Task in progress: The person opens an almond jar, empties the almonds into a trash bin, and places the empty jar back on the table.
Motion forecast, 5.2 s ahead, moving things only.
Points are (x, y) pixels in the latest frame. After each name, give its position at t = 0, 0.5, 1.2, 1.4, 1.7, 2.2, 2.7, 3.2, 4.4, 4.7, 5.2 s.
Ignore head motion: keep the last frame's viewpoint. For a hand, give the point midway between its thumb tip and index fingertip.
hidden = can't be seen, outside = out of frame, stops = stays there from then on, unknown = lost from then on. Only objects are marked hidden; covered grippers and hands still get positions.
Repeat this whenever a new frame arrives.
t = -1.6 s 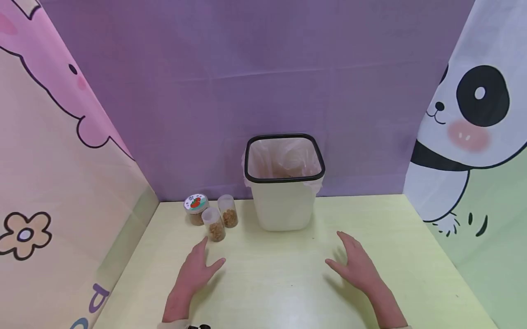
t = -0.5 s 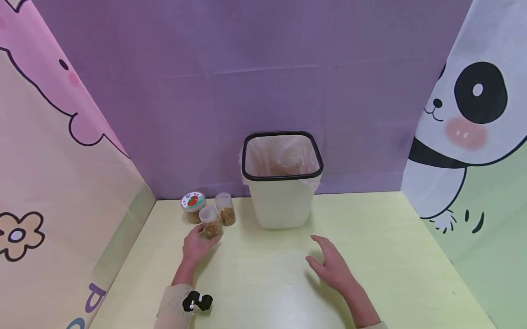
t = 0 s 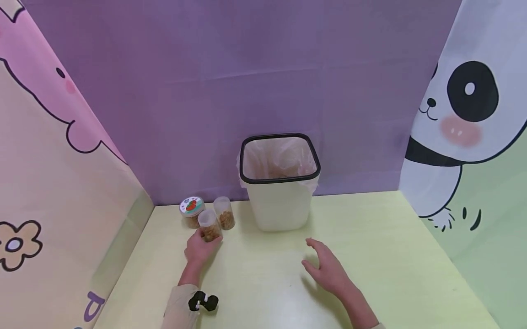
clear plastic almond jar: (210, 228) (212, 229) (219, 224) (224, 224) (231, 224) (249, 226) (260, 226) (269, 230) (276, 237) (277, 239) (276, 244)
translucent plastic jar lid: (207, 218) (210, 220) (218, 213) (223, 213) (233, 213) (258, 215) (276, 217) (287, 224) (296, 231) (297, 233) (296, 239)
left hand: (208, 231) (212, 232) (217, 229) (221, 229) (228, 230) (243, 230) (250, 229) (255, 233) (261, 239) (261, 242) (263, 248)
right hand: (297, 248) (304, 246) (307, 242) (310, 236) (313, 227) (313, 215) (305, 216) (290, 221) (284, 232) (283, 235) (283, 239)

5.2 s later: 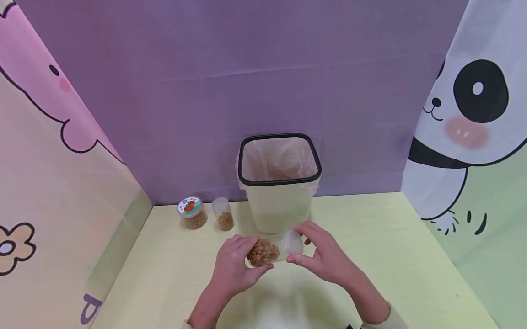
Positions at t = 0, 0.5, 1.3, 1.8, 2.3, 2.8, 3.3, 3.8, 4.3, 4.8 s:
clear plastic almond jar: (273, 249) (273, 248) (273, 249) (274, 250) (272, 252) (273, 255) (270, 259) (272, 257) (278, 247) (278, 245)
translucent plastic jar lid: (294, 243) (294, 243) (295, 245) (296, 245) (295, 249) (296, 251) (293, 254) (295, 253) (301, 242) (300, 241)
right hand: (280, 243) (285, 237) (286, 244) (292, 239) (288, 248) (288, 249) (287, 243) (289, 252) (292, 240) (295, 235)

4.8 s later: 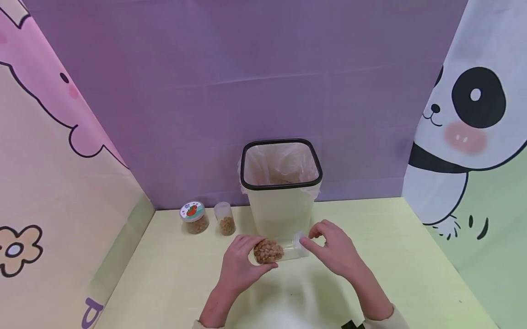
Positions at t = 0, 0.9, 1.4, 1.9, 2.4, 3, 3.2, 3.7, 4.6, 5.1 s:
clear plastic almond jar: (279, 249) (282, 251) (280, 251) (280, 253) (279, 254) (278, 255) (278, 254) (274, 255) (272, 259) (274, 261)
translucent plastic jar lid: (301, 244) (305, 248) (304, 248) (303, 249) (302, 251) (300, 251) (300, 250) (301, 248) (320, 232) (336, 225)
left hand: (265, 251) (268, 252) (266, 252) (265, 254) (264, 255) (263, 255) (263, 256) (260, 257) (257, 261) (259, 263)
right hand: (296, 238) (296, 242) (293, 246) (299, 244) (298, 249) (291, 250) (291, 248) (293, 246) (311, 230) (327, 225)

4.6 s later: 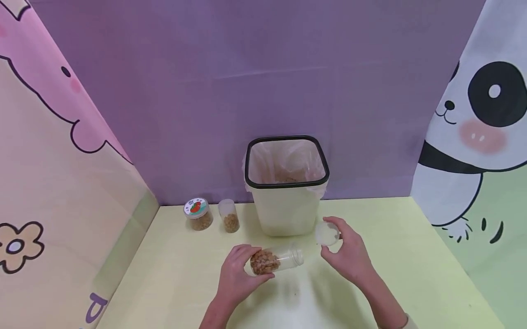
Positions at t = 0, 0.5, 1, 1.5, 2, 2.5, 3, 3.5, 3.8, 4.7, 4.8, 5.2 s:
translucent plastic jar lid: (327, 233) (343, 226) (359, 222) (361, 222) (362, 224) (361, 226) (360, 226) (361, 227) (361, 227) (361, 227) (361, 227) hidden
right hand: (316, 231) (333, 225) (349, 220) (352, 220) (354, 222) (353, 225) (352, 218) (346, 190) (341, 173) (318, 144) (315, 145) (311, 149)

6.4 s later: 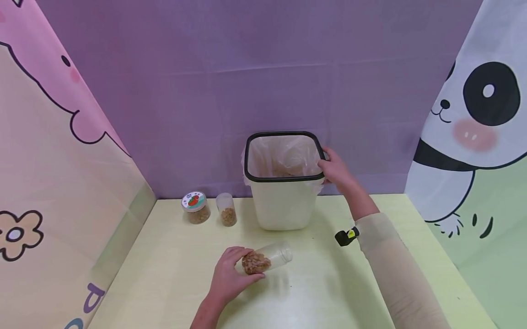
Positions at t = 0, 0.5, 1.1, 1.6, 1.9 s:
clear plastic almond jar: (266, 259) (243, 239) (218, 216) (212, 200) (213, 187)
left hand: (252, 260) (230, 243) (204, 221) (199, 206) (198, 195)

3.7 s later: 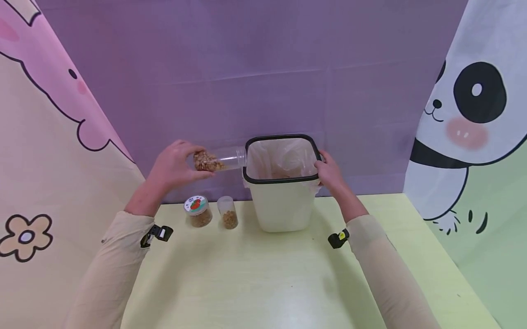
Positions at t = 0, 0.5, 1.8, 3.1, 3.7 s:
clear plastic almond jar: (221, 159) (224, 153) (240, 153) (245, 154) (246, 155)
left hand: (204, 164) (209, 158) (224, 154) (229, 151) (231, 151)

